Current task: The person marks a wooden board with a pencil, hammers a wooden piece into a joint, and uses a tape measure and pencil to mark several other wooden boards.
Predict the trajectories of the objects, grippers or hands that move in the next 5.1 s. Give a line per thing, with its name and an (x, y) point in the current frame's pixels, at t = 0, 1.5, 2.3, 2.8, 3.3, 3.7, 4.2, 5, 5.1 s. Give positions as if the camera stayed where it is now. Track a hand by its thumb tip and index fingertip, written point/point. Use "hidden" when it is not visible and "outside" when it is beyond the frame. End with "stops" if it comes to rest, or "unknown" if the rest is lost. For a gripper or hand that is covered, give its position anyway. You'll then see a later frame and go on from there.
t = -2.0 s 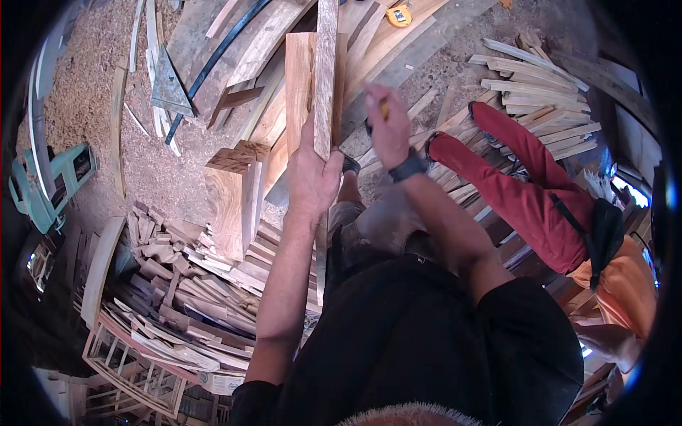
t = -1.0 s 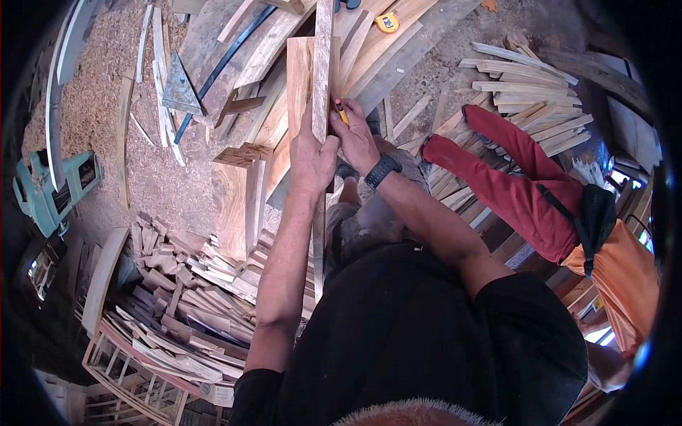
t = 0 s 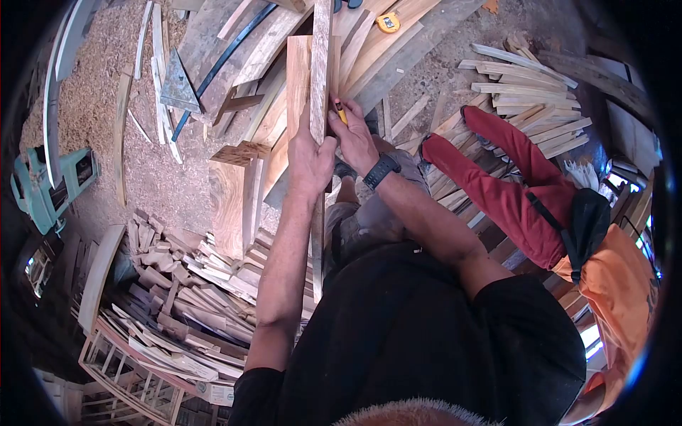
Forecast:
yellow pencil: (341, 112) (342, 111) (341, 111) (341, 110) (343, 111) (386, 103) (279, 59) stops
long wooden board: (320, 80) (321, 79) (320, 79) (319, 79) (321, 78) (324, 66) (326, 77) stops
right hand: (332, 111)/(329, 93) (330, 111)/(331, 92) (329, 112)/(330, 93) (329, 111)/(329, 93) (329, 111)/(328, 93) (380, 75)/(364, 75) (255, 49)/(275, 47) (284, 65)/(300, 55) (284, 64)/(301, 55)

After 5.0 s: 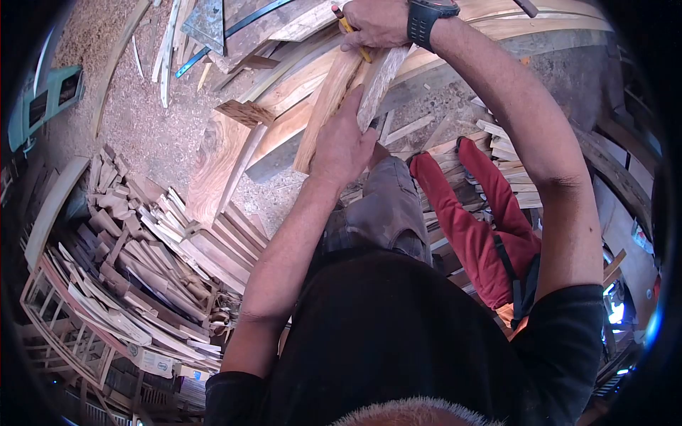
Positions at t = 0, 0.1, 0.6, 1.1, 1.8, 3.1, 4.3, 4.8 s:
yellow pencil: (351, 32) (350, 28) (348, 26) (515, 63) (414, 131) (218, 158) (162, 239) (243, 215)
long wooden board: (384, 69) (382, 69) (381, 71) (383, 56) (477, 119) (210, 136) (147, 227) (175, 135)
left hand: (367, 127)/(356, 84) (368, 128)/(356, 86) (368, 128)/(356, 84) (363, 128)/(349, 87) (371, 213)/(387, 169) (257, 283)/(259, 286) (152, 248)/(166, 249) (152, 122)/(163, 128)
right hand: (350, 39)/(368, 37) (350, 38)/(368, 36) (350, 35)/(366, 31) (550, 70)/(509, 47) (475, 140)/(432, 125) (179, 167)/(180, 142) (161, 245)/(163, 244) (238, 220)/(244, 220)

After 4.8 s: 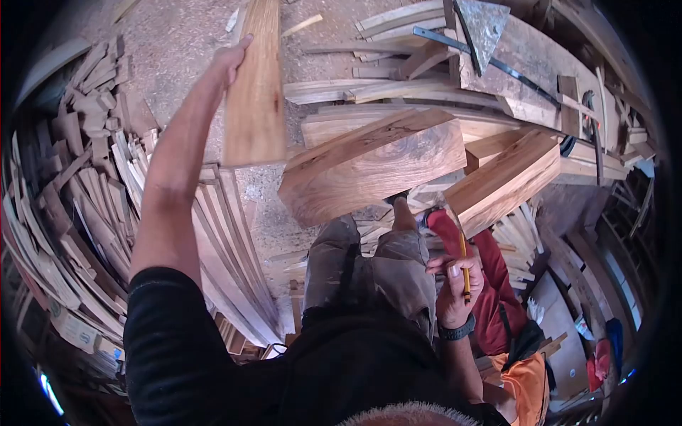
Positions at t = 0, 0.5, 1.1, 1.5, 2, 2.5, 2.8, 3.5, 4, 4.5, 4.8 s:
yellow pencil: (464, 261) (470, 233) (428, 172) (423, 173) (426, 167) (526, 248) (534, 232) (544, 162) (558, 181) (584, 138) (571, 168)
long wooden board: (256, 69) (275, 62) (273, 34) (270, 29) (295, 7) stops
cross-shaped wooden marking gauge: (570, 104) (570, 104) (570, 104) (570, 104) (570, 104) (570, 104) (570, 104) (570, 104) (570, 104) (568, 113) (562, 143)
left hand: (256, 33)/(254, 51) (267, 39)/(256, 60) (259, 45)/(236, 50) (255, 57)/(240, 61) (275, 56)/(274, 60) (382, 117)/(379, 104) (505, 194)/(507, 184) (507, 199)/(510, 184) (519, 191)/(523, 179) stops
right hand: (455, 264)/(450, 263) (452, 228)/(456, 220) (392, 169)/(412, 150) (383, 173)/(403, 153) (394, 176)/(412, 152) (522, 240)/(518, 236) (534, 218)/(532, 215) (532, 155)/(543, 148) (551, 167)/(560, 167) (580, 130)/(584, 121) (584, 125)/(584, 126)

